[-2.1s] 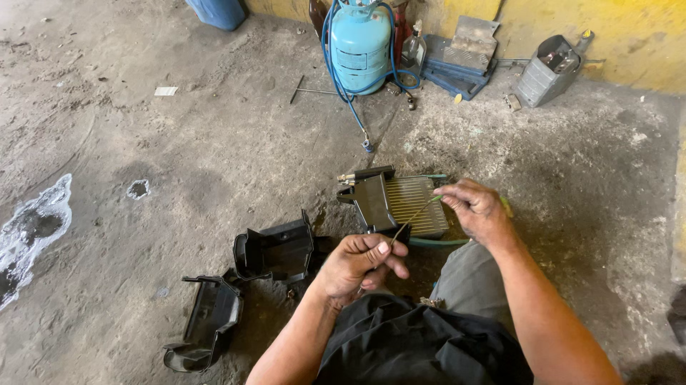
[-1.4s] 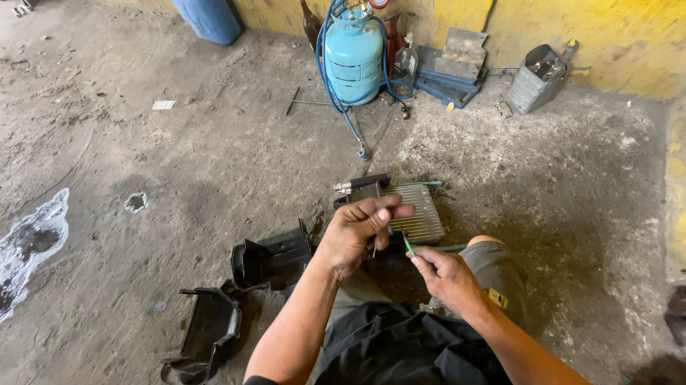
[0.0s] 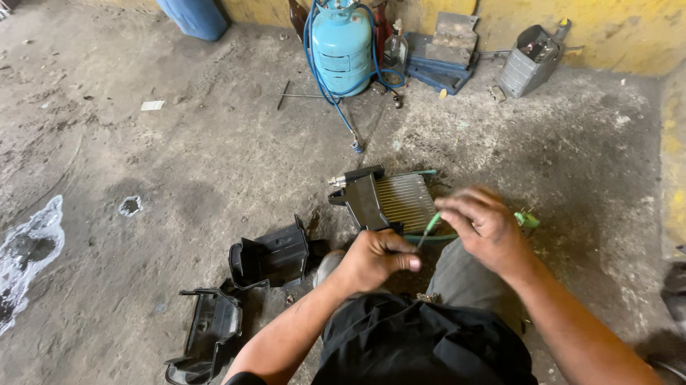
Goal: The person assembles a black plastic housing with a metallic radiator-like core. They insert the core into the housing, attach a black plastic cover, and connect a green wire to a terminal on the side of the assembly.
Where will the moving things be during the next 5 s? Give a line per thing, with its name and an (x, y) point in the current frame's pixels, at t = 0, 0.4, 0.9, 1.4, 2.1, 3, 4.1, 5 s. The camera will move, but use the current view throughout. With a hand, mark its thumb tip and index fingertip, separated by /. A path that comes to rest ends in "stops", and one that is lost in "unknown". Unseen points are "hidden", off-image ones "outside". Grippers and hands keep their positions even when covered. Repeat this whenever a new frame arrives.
thermostat switch with green-sleeved wire: (434, 221) (473, 183) (465, 173) (457, 203) (410, 231) (406, 228) (437, 210) (410, 243)
metal finned core in black housing base: (392, 203) (392, 203) (392, 203) (392, 203) (392, 203) (392, 203) (376, 211) (383, 212)
left hand: (416, 264)/(417, 257) (433, 235)/(432, 236) (431, 232)/(429, 229) (419, 242)/(413, 237) (395, 244)/(392, 236) (405, 223)/(389, 226) (359, 220)/(342, 206) (372, 239)/(352, 234)
right hand: (442, 215)/(439, 210) (417, 265)/(440, 254) (423, 245)/(426, 236) (435, 239)/(426, 231) (426, 236)/(416, 228) (417, 243)/(410, 242) (426, 204)/(419, 205) (404, 247)/(405, 243)

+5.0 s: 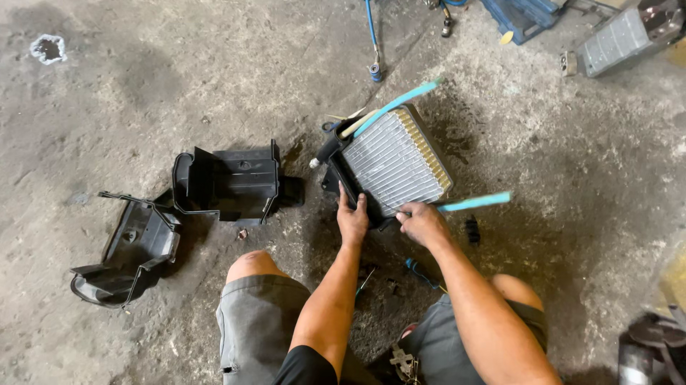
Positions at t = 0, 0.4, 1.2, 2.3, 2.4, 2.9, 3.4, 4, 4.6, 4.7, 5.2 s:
thermostat switch with green-sleeved wire: (407, 214) (399, 213) (394, 215) (398, 206) (399, 206) (407, 216) stops
left hand: (364, 194)/(341, 180) (363, 190)/(333, 176) (382, 204)/(377, 195) (383, 196)/(381, 191) (381, 196)/(380, 191) (374, 192)/(374, 192) (368, 187)/(369, 180) stops
right hand: (399, 218)/(401, 211) (394, 216)/(397, 212) (394, 217)/(396, 211) (407, 212)/(405, 211) (407, 214)/(406, 211) (434, 172)/(434, 168) (415, 172)/(437, 149) (421, 172)/(438, 151) stops

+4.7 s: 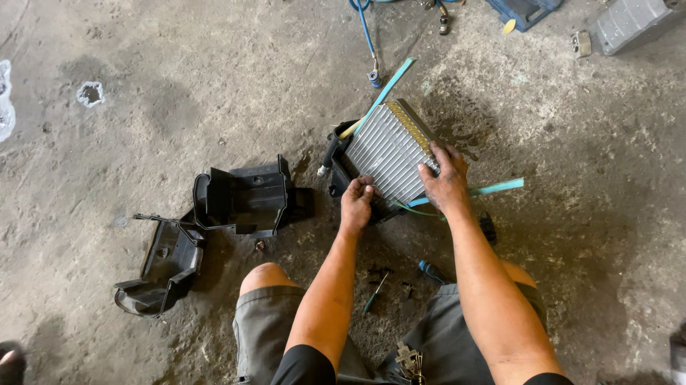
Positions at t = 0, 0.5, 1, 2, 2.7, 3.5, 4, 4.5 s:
thermostat switch with green-sleeved wire: (415, 212) (414, 212) (417, 214) (416, 214) (418, 215) (421, 224) (421, 221) (420, 228)
left hand: (371, 186)/(373, 180) (371, 187)/(373, 181) (372, 186)/(374, 181) (373, 187)/(376, 181) (376, 184)/(378, 181) (382, 188)/(371, 186) (383, 180)/(370, 186) (388, 191)/(371, 184)
right hand: (421, 167)/(436, 144) (422, 167)/(438, 145) (421, 168)/(438, 145) (420, 168)/(436, 144) (420, 175)/(434, 151) (418, 182)/(429, 158) stops

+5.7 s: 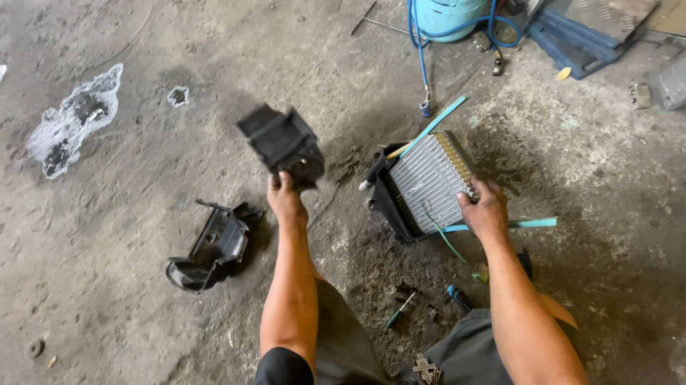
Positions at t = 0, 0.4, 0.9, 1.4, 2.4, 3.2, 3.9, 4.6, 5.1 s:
metal finned core in black housing base: (427, 186) (437, 194) (422, 180) (422, 180) (424, 183) (432, 191) (428, 193) (429, 198) (424, 201)
black plastic housing cover: (282, 148) (415, 77) (497, 143) (479, 149) (557, 200) (609, 190) (513, 193) (503, 195) (499, 194)
left hand: (282, 171)/(284, 163) (421, 156)/(420, 139) (484, 184)/(487, 177) (485, 190)/(485, 184) (494, 207)/(486, 192) (486, 193)/(472, 174) (452, 177)/(464, 156) (459, 171)/(454, 116) (443, 160)/(447, 131)
right hand: (458, 196)/(475, 178) (496, 176)/(474, 179) (540, 184)/(501, 185) (504, 192)/(494, 186) (586, 228)/(575, 221) (642, 211)/(625, 198) (563, 204)/(543, 199) (555, 211)/(531, 206) (553, 208)/(528, 203)

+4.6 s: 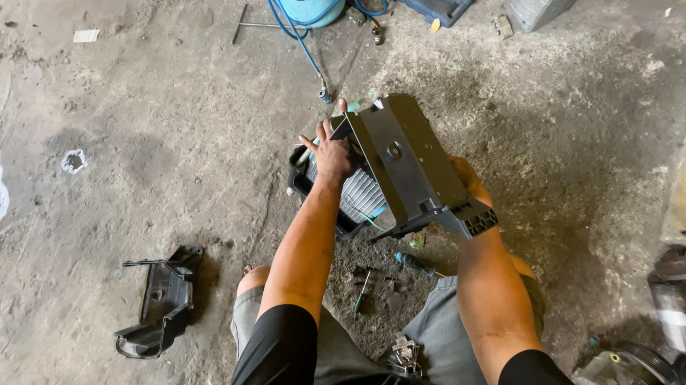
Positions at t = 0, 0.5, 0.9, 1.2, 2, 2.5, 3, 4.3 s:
black plastic housing cover: (407, 166) (403, 166) (406, 167) (403, 166) (451, 125) (478, 131) (491, 110) (468, 169)
left hand: (364, 155)/(339, 106) (349, 148)/(344, 120) (350, 141)/(329, 108) (353, 137)/(330, 100) (399, 225)/(379, 156) (410, 216)/(373, 162) (410, 186)/(377, 161) (395, 176)/(386, 163)
right hand: (457, 165)/(439, 167) (454, 164)/(434, 166) (454, 162)/(433, 164) (453, 162)/(432, 165) (501, 152)/(479, 145) (524, 165)/(504, 148) (547, 150)/(519, 134) (465, 167)/(474, 171)

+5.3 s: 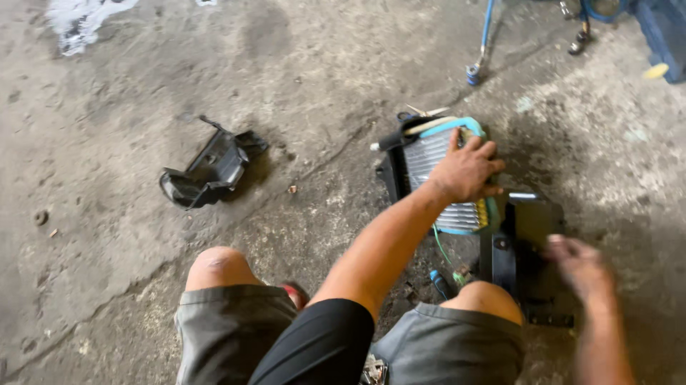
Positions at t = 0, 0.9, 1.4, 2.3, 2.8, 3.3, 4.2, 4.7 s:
thermostat switch with green-sleeved wire: (442, 248) (451, 284) (475, 316) outside outside stops
metal finned core in black housing base: (442, 178) (426, 184) (430, 182) (426, 188) (433, 200) (426, 213) (407, 195) (411, 189)
black plastic housing cover: (531, 257) (531, 257) (531, 257) (531, 257) (531, 257) (548, 260) (491, 247) (499, 219)
left hand: (499, 194)/(502, 166) (493, 201)/(494, 180) (490, 195)/(491, 175) (487, 184)/(485, 172) (490, 202)/(483, 192) (475, 229)/(472, 220) (460, 238)/(470, 219) (462, 224)/(460, 209)
right hand: (554, 240)/(559, 245) (430, 213)/(440, 215) (424, 202)/(433, 198) (574, 359)/(587, 367) (608, 295)/(652, 295) (614, 258)/(637, 265) (565, 217)/(560, 204) (565, 187)/(552, 188)

